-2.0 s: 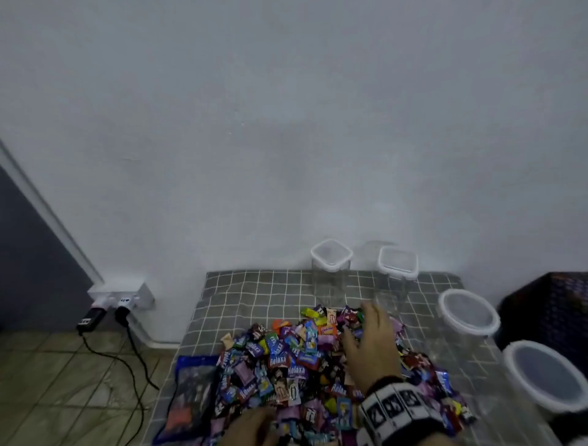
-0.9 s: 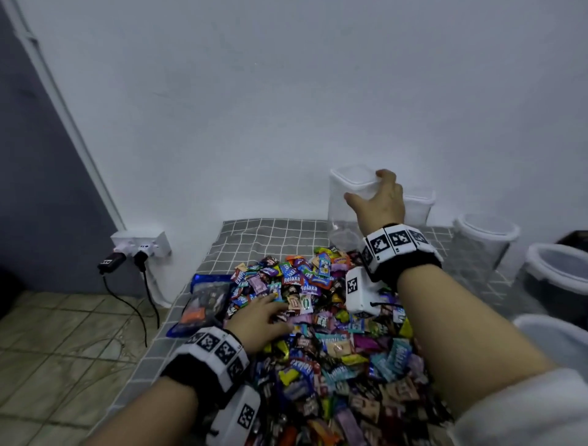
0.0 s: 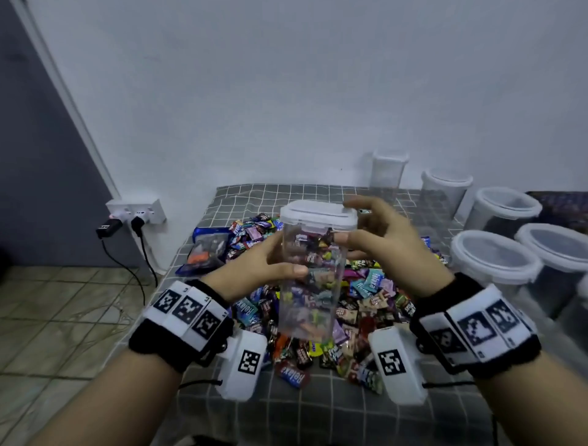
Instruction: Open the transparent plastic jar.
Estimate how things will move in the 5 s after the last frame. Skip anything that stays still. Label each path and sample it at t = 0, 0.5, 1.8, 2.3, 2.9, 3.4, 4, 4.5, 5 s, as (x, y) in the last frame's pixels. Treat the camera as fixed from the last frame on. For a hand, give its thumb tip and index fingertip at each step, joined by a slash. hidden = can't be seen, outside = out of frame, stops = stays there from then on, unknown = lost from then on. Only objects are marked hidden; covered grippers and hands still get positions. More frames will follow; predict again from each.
square transparent plastic jar: (312, 276) (321, 338) (319, 305) (320, 305) (326, 310) (330, 312) stops
square clip-on plastic lid: (318, 212) (320, 272) (322, 260) (321, 260) (329, 265) (331, 266) (333, 265) (334, 265) (341, 258)
left hand: (314, 272)/(306, 232) (323, 323)/(319, 291) (304, 255)/(295, 266) (307, 251)/(307, 258) (299, 236)/(288, 271) (309, 251)/(300, 273) (310, 250)/(309, 270) (328, 261)/(311, 215) (348, 302)/(345, 210)
right hand: (332, 238)/(340, 207) (331, 279)/(331, 265) (332, 257)/(347, 264) (327, 256)/(347, 244) (333, 251)/(348, 265) (335, 259)/(353, 270) (351, 246)/(359, 272) (350, 297)/(339, 257) (328, 319)/(326, 266)

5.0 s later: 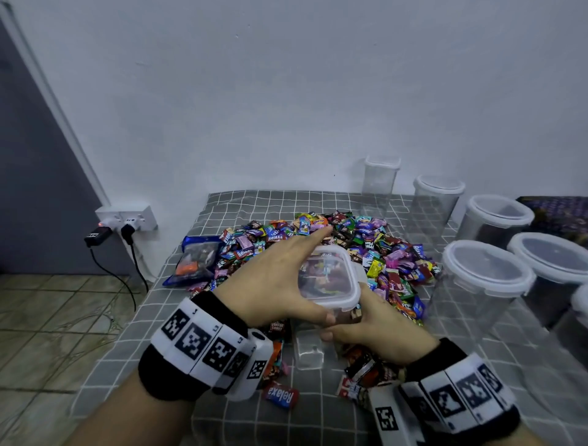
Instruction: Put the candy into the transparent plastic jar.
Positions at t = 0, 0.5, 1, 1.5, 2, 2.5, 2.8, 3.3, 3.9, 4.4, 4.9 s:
square transparent plastic jar: (321, 326) (317, 317) stops
square clip-on plastic lid: (326, 275) (180, 268) (162, 343) (144, 349) stops
red and blue Relaxa candy: (281, 395) (281, 395) (281, 395) (281, 395) (284, 380) stops
handful of candies in blue, red and black wrappers: hidden hidden hidden hidden hidden hidden hidden hidden hidden (271, 271) (261, 236)
left hand: (336, 319)/(334, 221) (206, 289)/(177, 242) (187, 350)/(155, 327) (270, 381)/(271, 369) (280, 373)/(295, 366) (270, 331)/(279, 334) (266, 296)/(267, 289) (286, 309)/(288, 277) (271, 283)/(274, 288) (272, 270)/(278, 268) (260, 233)/(265, 222)
right hand: (317, 335)/(316, 279) (318, 334)/(322, 272) (316, 333)/(326, 279) (365, 399)/(364, 395) (352, 363)/(343, 359) (335, 308)/(327, 306) (340, 289)/(339, 266) (330, 308)/(323, 273) (338, 290)/(334, 279) (353, 267)/(346, 265) (342, 250)/(334, 244)

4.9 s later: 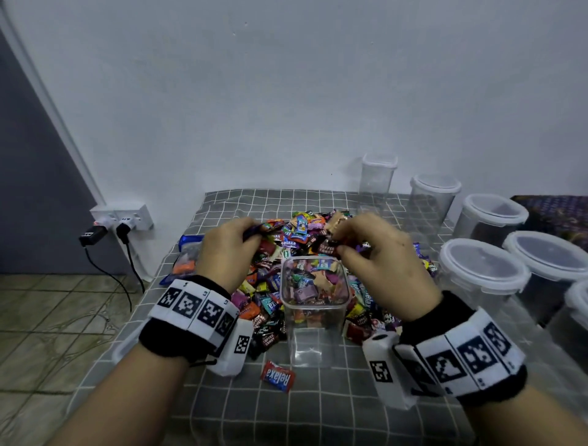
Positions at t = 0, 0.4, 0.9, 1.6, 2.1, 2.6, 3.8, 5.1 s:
handful of mixed wrapped candies: (338, 235) (325, 278) (312, 350) (312, 350) (312, 350) (312, 350) hidden hidden
handful of candies in blue, red and black wrappers: (259, 235) (267, 225) (299, 227) (329, 271) (326, 278) (311, 343) stops
left hand: (258, 232)/(263, 221) (265, 221)/(273, 211) (297, 231)/(305, 221) (334, 284)/(338, 273) (342, 286)/(340, 275) (305, 250)/(312, 246) (270, 334)/(282, 290) (270, 269)/(264, 261)
right hand: (340, 248)/(333, 242) (326, 281)/(317, 284) (311, 323)/(327, 247) (307, 322)/(324, 259) (313, 322)/(325, 264) (310, 332)/(326, 252) (349, 313)/(336, 289) (366, 239)/(360, 238)

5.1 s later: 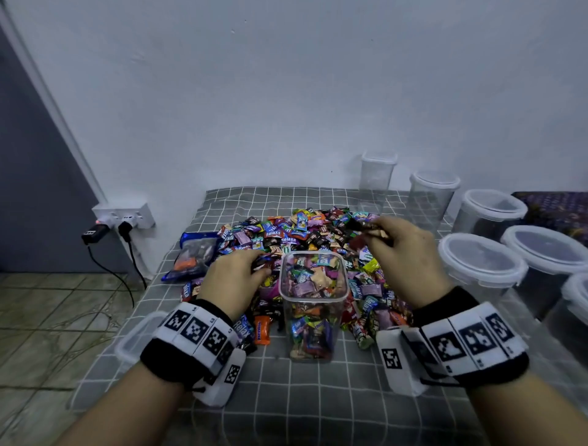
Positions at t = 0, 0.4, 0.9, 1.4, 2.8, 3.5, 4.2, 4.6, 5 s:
handful of candies in dark wrappers: (366, 231) (328, 242) (311, 333) (311, 333) hidden hidden hidden hidden hidden
handful of candies in red and blue wrappers: (261, 261) (260, 233) (271, 224) (319, 245) (312, 326) stops
left hand: (270, 265)/(264, 256) (271, 237)/(270, 222) (284, 231)/(283, 215) (328, 253)/(331, 233) (248, 352)/(240, 361) (252, 309)/(255, 281) (261, 309)/(262, 301) (259, 296)/(262, 297) (262, 293)/(268, 290)
right hand: (365, 234)/(358, 233) (330, 250)/(324, 249) (320, 254)/(314, 241) (311, 312)/(320, 260) (381, 353)/(381, 349) (348, 314)/(354, 279) (346, 312)/(330, 297) (351, 300)/(337, 294) (357, 293)/(339, 286)

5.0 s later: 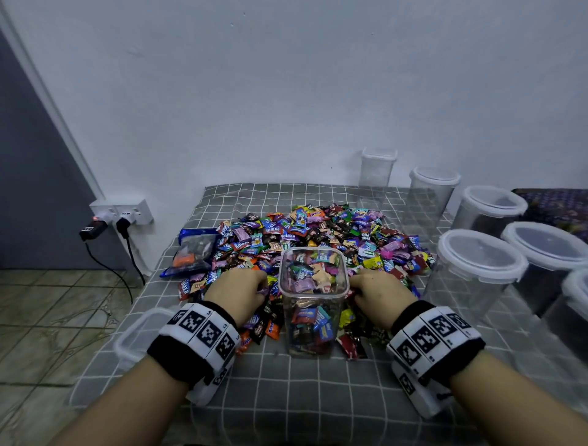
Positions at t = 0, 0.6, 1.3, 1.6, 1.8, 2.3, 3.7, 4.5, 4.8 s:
handful of candies in cream and red wrappers: (356, 287) (359, 233) (330, 248) (298, 324) stops
handful of candies in purple wrappers: (264, 285) (261, 255) (282, 228) (304, 242) (313, 254) (319, 317) stops
left hand: (261, 289)/(268, 286) (269, 255)/(269, 247) (294, 232)/(298, 222) (318, 248)/(321, 236) (322, 260)/(325, 245) (305, 237)/(312, 232) (276, 284)/(271, 291) (284, 273)/(279, 275) (282, 272)/(279, 273)
right hand: (357, 289)/(339, 283) (359, 237)/(345, 226) (325, 257)/(317, 225) (308, 311)/(325, 241) (308, 310)/(325, 241) (330, 324)/(325, 244) (329, 297)/(320, 287) (336, 298)/(321, 283) (337, 300)/(317, 285)

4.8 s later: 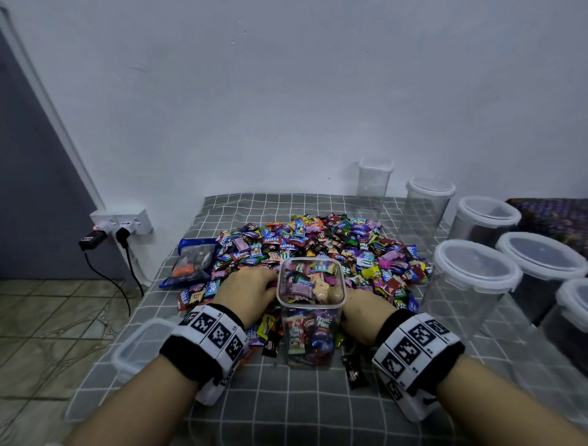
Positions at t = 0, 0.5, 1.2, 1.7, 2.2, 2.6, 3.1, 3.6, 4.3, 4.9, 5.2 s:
handful of candies in dark red wrappers: hidden hidden (363, 249) (318, 272) (308, 335) (308, 335) hidden hidden hidden hidden hidden
handful of candies in magenta wrappers: hidden (272, 281) (265, 261) (266, 259) (274, 226) (312, 260) (306, 324) stops
left hand: (282, 282)/(278, 283) (282, 280)/(283, 277) (270, 263)/(273, 252) (272, 263)/(276, 251) (281, 233)/(286, 216) (326, 269)/(330, 245) (321, 268)/(327, 250) (262, 267)/(274, 243) (253, 344)/(276, 293) (257, 301)/(261, 296) (258, 293)/(268, 282)
right hand: (336, 310)/(316, 295) (344, 304)/(326, 301) (366, 232)/(361, 230) (314, 269)/(310, 270) (303, 325)/(319, 252) (306, 322)/(316, 265) (309, 324)/(316, 266) (337, 362)/(328, 282) (339, 334)/(324, 305) (339, 303)/(327, 302) (344, 301)/(333, 301)

